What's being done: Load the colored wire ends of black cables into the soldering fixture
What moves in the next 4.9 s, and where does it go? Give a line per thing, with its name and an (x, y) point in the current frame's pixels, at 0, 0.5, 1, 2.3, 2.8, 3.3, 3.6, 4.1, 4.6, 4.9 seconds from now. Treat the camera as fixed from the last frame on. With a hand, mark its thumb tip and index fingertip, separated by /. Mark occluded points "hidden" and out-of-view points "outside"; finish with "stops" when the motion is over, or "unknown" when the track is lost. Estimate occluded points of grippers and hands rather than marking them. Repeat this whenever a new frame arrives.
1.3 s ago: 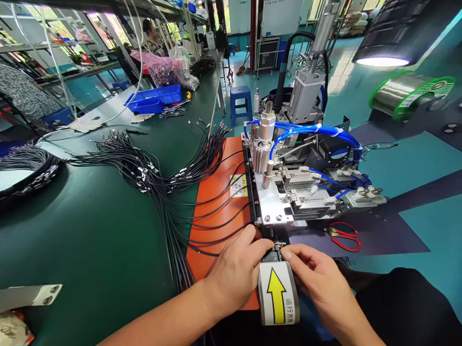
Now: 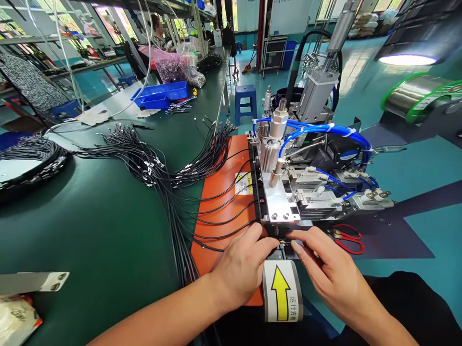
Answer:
black cable with colored wire ends: (210, 249) (208, 248) (207, 248) (207, 247) (216, 239) stops
black cable with colored wire ends: hidden hidden hidden hidden hidden hidden hidden (179, 243) (219, 251) (220, 231)
left hand: (268, 251)/(279, 248) (266, 254)/(278, 247) (262, 252)/(277, 246) (255, 257)/(262, 251) (297, 294)/(304, 271) (110, 173)/(121, 145) (36, 146)/(45, 123) (73, 155)/(87, 135) (197, 218)/(212, 211) (284, 271)/(290, 266)
right hand: (296, 248)/(286, 236) (291, 238)/(290, 247) (287, 237)/(284, 245) unknown

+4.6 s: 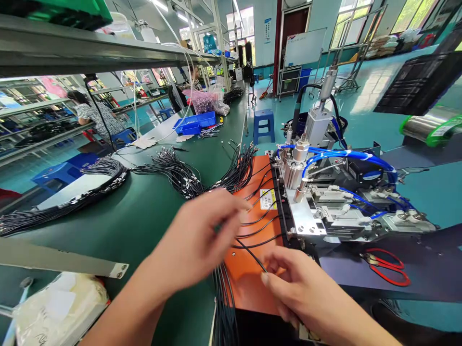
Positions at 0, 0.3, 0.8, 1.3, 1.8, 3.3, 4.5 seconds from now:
black cable with colored wire ends: (251, 255) (251, 238) (248, 241) stops
left hand: (244, 219)/(255, 215) (313, 281)/(319, 278) (310, 266)/(314, 267) (306, 268)/(308, 271) (307, 269)/(309, 274) (302, 265)/(311, 266) (304, 268)/(312, 274)
right hand: (263, 271)/(256, 273) (319, 281)/(309, 275) (340, 285)/(333, 272) (333, 288)/(329, 273) (331, 285)/(325, 264) (326, 277)/(323, 261) (325, 262)/(318, 265)

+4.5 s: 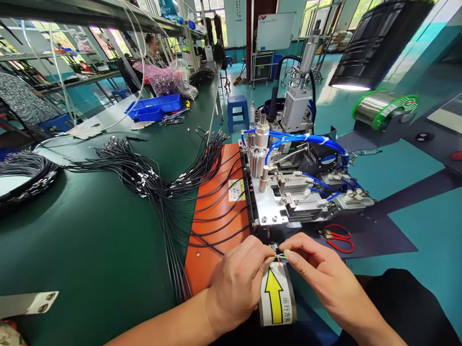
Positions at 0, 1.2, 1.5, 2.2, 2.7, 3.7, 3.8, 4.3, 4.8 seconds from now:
left hand: (267, 260)/(275, 264) (272, 263)/(275, 263) (270, 262)/(275, 265) (271, 264)/(276, 266) (271, 265)/(276, 265) (264, 256)/(274, 253) (263, 257)/(274, 253) (259, 254)/(272, 251) (262, 253)/(270, 251)
right hand: (286, 251)/(281, 254) (282, 252)/(277, 261) (284, 254)/(280, 262) (285, 253)/(283, 269) (291, 249)/(288, 266) (284, 243)/(283, 256) (282, 241)/(282, 254) (281, 240)/(280, 251) (281, 240)/(279, 251)

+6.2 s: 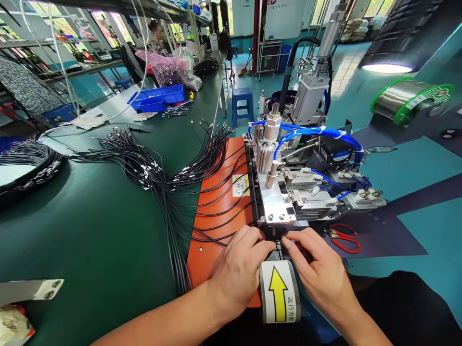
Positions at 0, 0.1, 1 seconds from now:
left hand: (270, 251)/(277, 251) (270, 252)/(278, 250) (255, 251)/(261, 255)
right hand: (287, 242)/(283, 242) (288, 241)/(284, 244) (286, 236)/(282, 252)

